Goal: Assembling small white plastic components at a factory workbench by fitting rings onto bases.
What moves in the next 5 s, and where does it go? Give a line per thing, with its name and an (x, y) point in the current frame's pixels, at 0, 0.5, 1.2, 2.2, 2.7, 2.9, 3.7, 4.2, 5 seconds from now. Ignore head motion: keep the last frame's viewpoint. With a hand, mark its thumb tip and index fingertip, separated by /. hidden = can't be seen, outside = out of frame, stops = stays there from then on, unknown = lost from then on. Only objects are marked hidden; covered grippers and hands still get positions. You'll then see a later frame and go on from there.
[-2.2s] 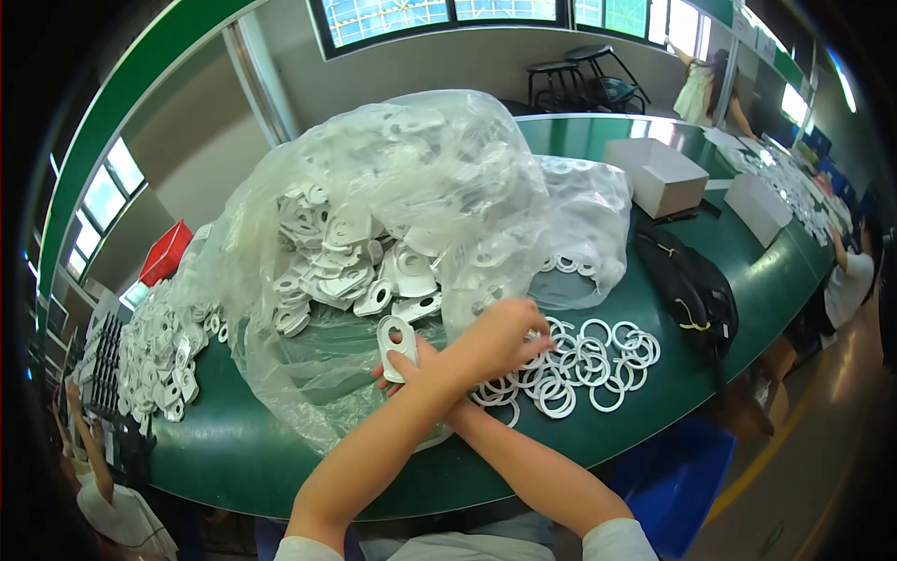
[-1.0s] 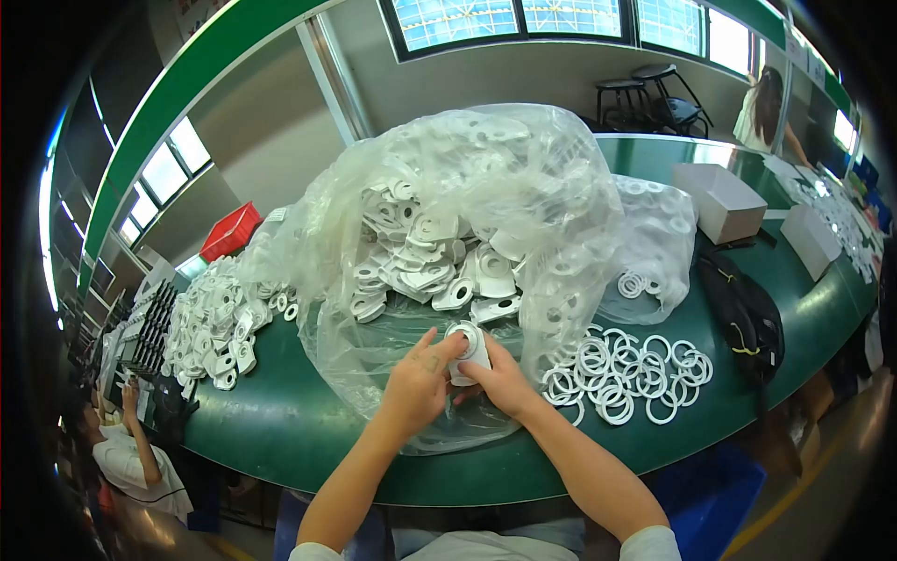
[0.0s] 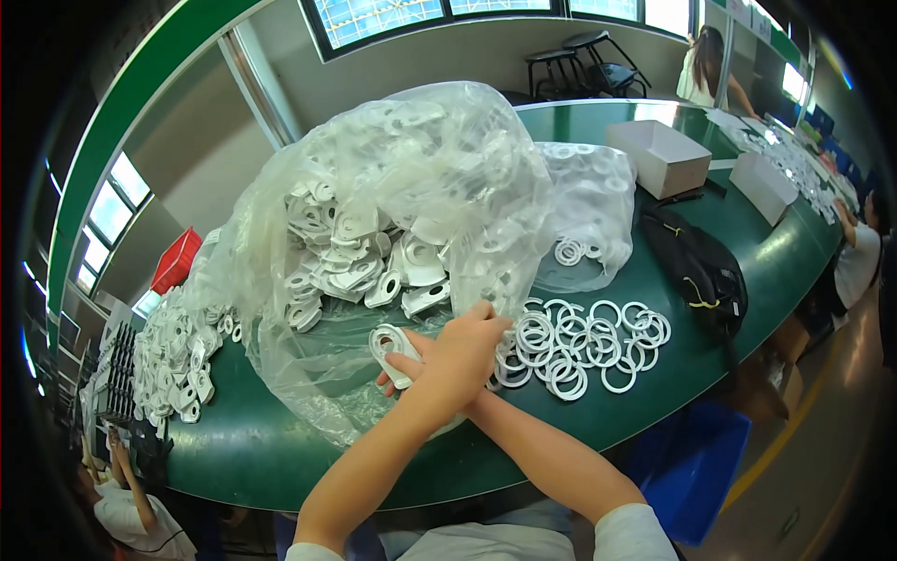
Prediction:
white plastic base plate: (395, 355) (397, 354) (409, 348) (404, 354) (403, 363) (405, 364) (406, 363) (414, 363) (409, 377)
small white plastic ring: (388, 344) (390, 340) (403, 335) (397, 341) (394, 350) (397, 350) (398, 350) (407, 349) (400, 368)
large thin white ring: hidden (511, 294) (358, 385) (381, 336) (392, 348) (396, 349) (399, 348) (407, 347) (400, 366)
left hand: (492, 340)/(504, 329) (496, 311)/(494, 292) (356, 377)/(361, 365) (363, 334)/(368, 331) (372, 347)/(373, 338) (371, 343)/(372, 333) (382, 348)/(390, 343) (392, 355)/(394, 346) (388, 378)/(386, 352)
right hand: (384, 358)/(380, 349) (389, 355)/(383, 344) (403, 343)/(397, 332) (412, 342)/(392, 334) (403, 353)/(387, 345) (402, 362)/(388, 347) (405, 364)/(392, 342) (412, 336)/(401, 347) (417, 336)/(405, 360)

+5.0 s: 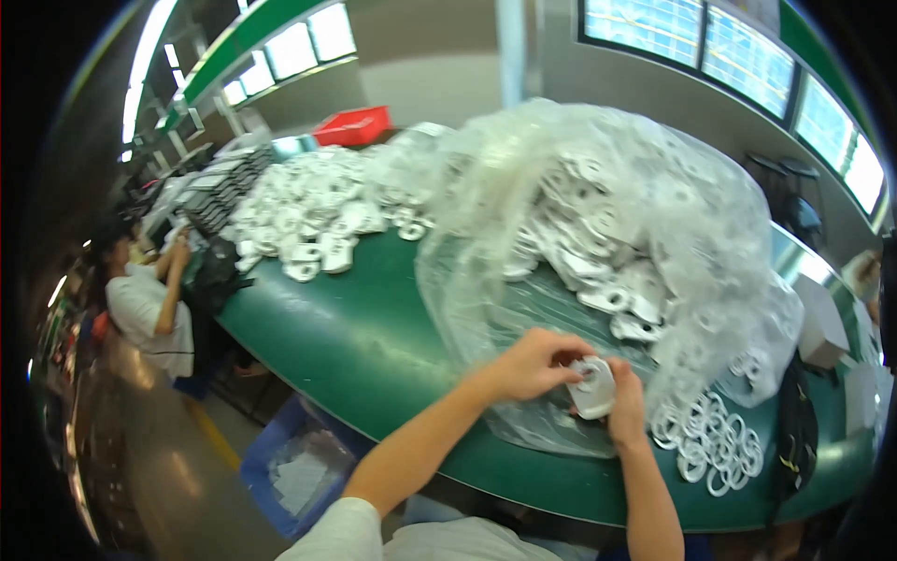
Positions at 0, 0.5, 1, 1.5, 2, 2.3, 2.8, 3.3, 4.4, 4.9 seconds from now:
white plastic base plate: (605, 297) (605, 297) (606, 322) (605, 347) (603, 350) (610, 349) (604, 361) (591, 356) (599, 361) (594, 376)
small white plastic ring: hidden hidden hidden (748, 366) (750, 360) (630, 336) (628, 352) (602, 344) (607, 347) (593, 358)
large thin white ring: hidden hidden hidden hidden hidden hidden hidden hidden (584, 298) (591, 353)
left hand: (577, 378)/(588, 355) (327, 229)/(319, 218) (603, 304)/(601, 298) (712, 393)/(718, 389) (712, 387)/(739, 377) (596, 365)/(631, 343) (594, 386)/(626, 345) (654, 422)/(663, 416) (595, 278)/(600, 281) (602, 334)/(603, 328)
right hand: (626, 360)/(590, 370) (598, 366)/(575, 378) (580, 370)/(578, 353) (605, 351)/(608, 334) (598, 354)/(596, 336) (604, 354)/(603, 332) (600, 358)/(596, 340) (597, 359)/(597, 338) (600, 358)/(590, 347) (591, 389)/(581, 361)

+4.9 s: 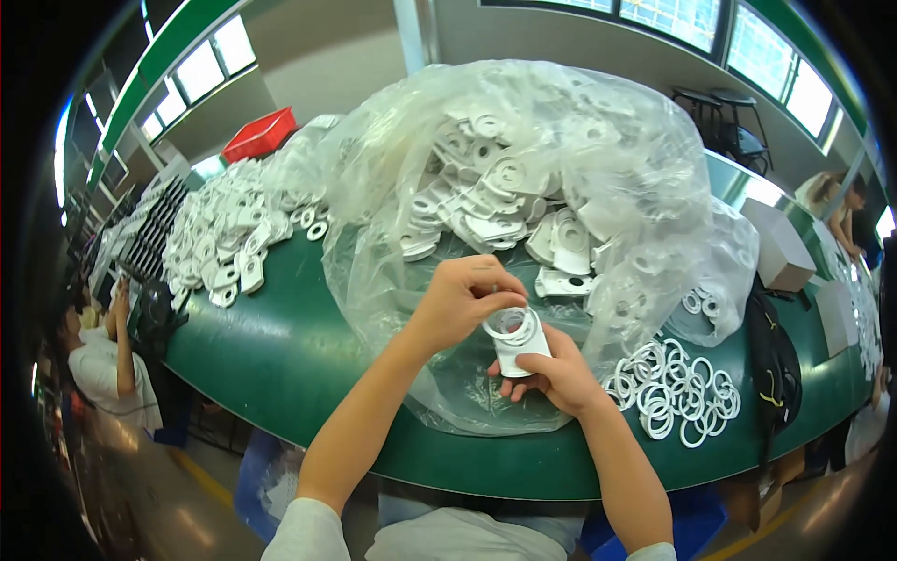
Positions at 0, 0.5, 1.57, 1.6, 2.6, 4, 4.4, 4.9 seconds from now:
white plastic base plate: (521, 344) (521, 350) (522, 342) (521, 342) (520, 364) (532, 366) (533, 370) (545, 378)
small white plastic ring: (514, 325) (514, 332) (520, 328) (518, 328) (517, 349) (525, 356) (527, 360) hidden
large thin white ring: (509, 321) (514, 332) (520, 324) (518, 324) (518, 346) (524, 352) (526, 357) hidden
left hand: (517, 298)/(518, 292) (525, 317)/(529, 309) (506, 319)/(512, 311) (504, 318)/(511, 312) (516, 329)/(518, 324) (506, 341)/(516, 325) (512, 347)/(516, 336) (526, 371)/(539, 359)
right hand: (519, 360)/(505, 330) (518, 364)/(503, 339) (520, 345)/(505, 327) (518, 346)/(505, 326) (531, 331)/(516, 351) (546, 333)/(533, 346) (536, 344)/(531, 352) (550, 374)/(551, 361)

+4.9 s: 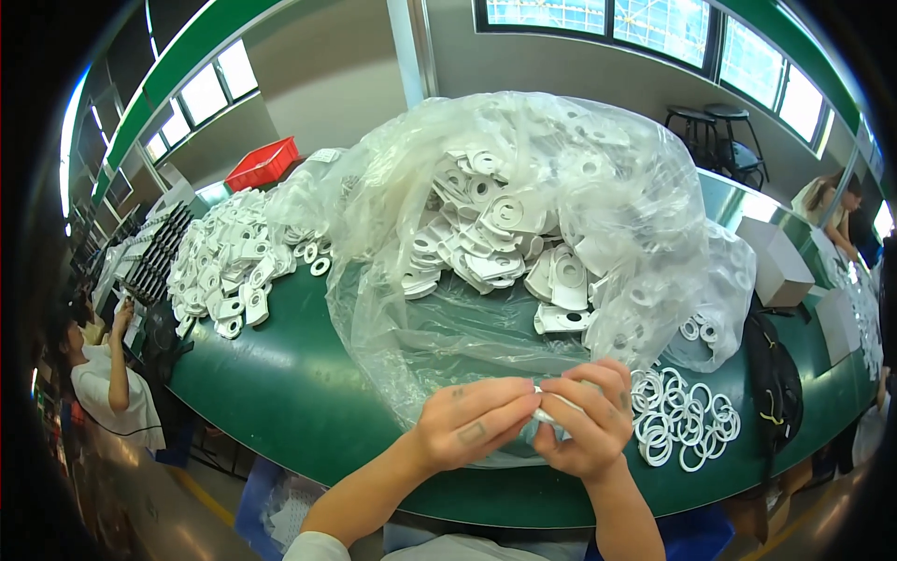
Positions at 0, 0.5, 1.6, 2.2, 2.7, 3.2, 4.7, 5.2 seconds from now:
white plastic base plate: (542, 414) (546, 411) (525, 366) hidden hidden hidden hidden hidden
white plastic base plate: hidden hidden hidden hidden hidden (529, 353) (525, 362) (509, 361)
small white plastic ring: hidden hidden hidden hidden hidden hidden (529, 349) (511, 345)
left hand: (524, 408)/(536, 397) (515, 398)/(525, 382) (510, 370)/(515, 345) (263, 265)/(248, 251) (484, 286)/(484, 274) (629, 409)/(646, 400) (590, 419)/(616, 406) (634, 444)/(640, 440)
right hand: (547, 409)/(548, 398) (537, 411)/(535, 396) (536, 376)/(532, 350) (516, 379)/(510, 378) (516, 375)/(509, 369) (535, 346)/(521, 339) (526, 364)/(525, 345) (510, 352)/(493, 358)

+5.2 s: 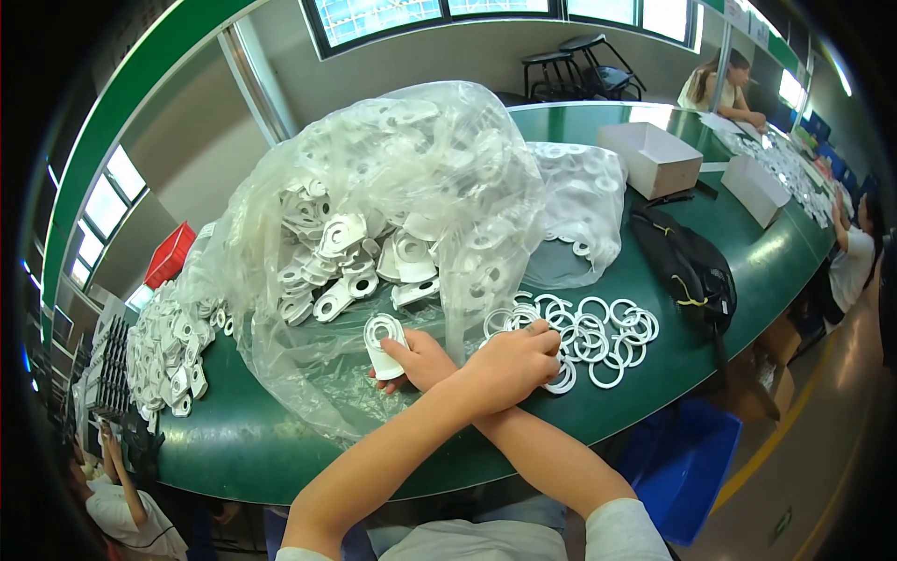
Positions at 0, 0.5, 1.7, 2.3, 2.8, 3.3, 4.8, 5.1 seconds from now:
white plastic base plate: (387, 346) (387, 346) (399, 357) (397, 359) (394, 364) stops
small white plastic ring: (383, 332) (383, 332) (389, 346) (390, 346) (388, 353) (385, 354) stops
large thin white ring: hidden (527, 321) (388, 344) (386, 343) (385, 350) stops
left hand: (539, 381)/(543, 376) (533, 323)/(537, 323) (369, 381)/(387, 361) (359, 359)/(362, 339) (364, 359)/(366, 341) (364, 359)/(364, 341) (359, 349)/(362, 338) (361, 350)/(363, 338)
right hand: (382, 339)/(373, 349) (386, 344)/(380, 347) (397, 345)/(385, 351) (396, 361)/(383, 348) (390, 367)/(381, 357) (388, 368)/(379, 357) (392, 385)/(377, 359) (392, 383)/(375, 361)

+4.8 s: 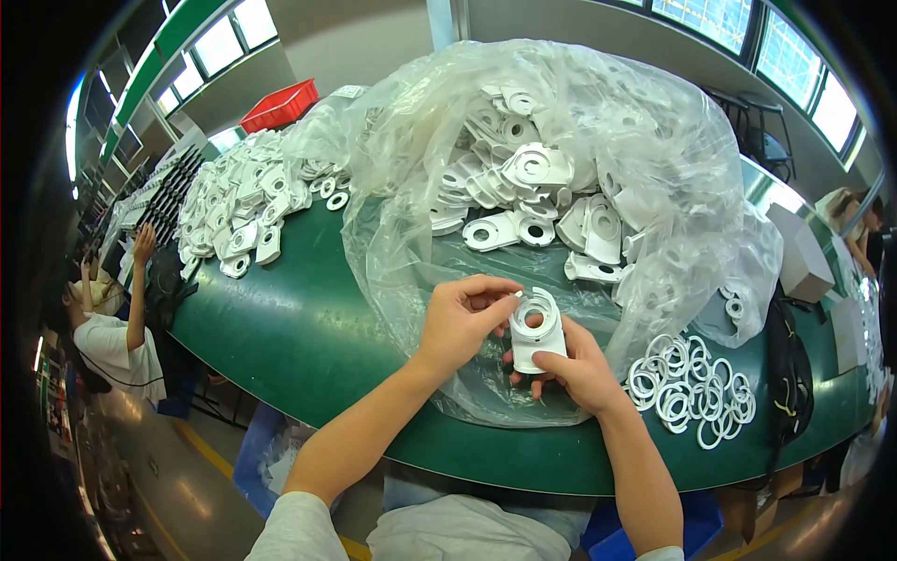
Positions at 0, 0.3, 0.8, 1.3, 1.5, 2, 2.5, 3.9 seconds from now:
white plastic base plate: (537, 334) (538, 335) (541, 336) (541, 337) (543, 336) (543, 339) (532, 360) hidden
small white plastic ring: (534, 318) (534, 320) (538, 319) (538, 321) (541, 319) (541, 323) (530, 346) hidden
large thin white ring: (534, 313) (536, 316) (540, 317) (539, 318) (543, 316) (543, 320) (531, 343) hidden
left hand: (514, 301)/(520, 290) (517, 304)/(523, 291) (520, 311)/(526, 294) (520, 313)/(528, 296) (524, 312)/(531, 306) (522, 317)/(528, 314) (526, 329)/(535, 317) (490, 261)/(493, 249)
right hand: (534, 357)/(521, 319) (536, 355)/(521, 321) (541, 334)/(526, 315) (542, 338)/(528, 313) (542, 339)/(533, 312) (555, 319)/(530, 318) (541, 331)/(524, 348) (546, 324)/(524, 344)

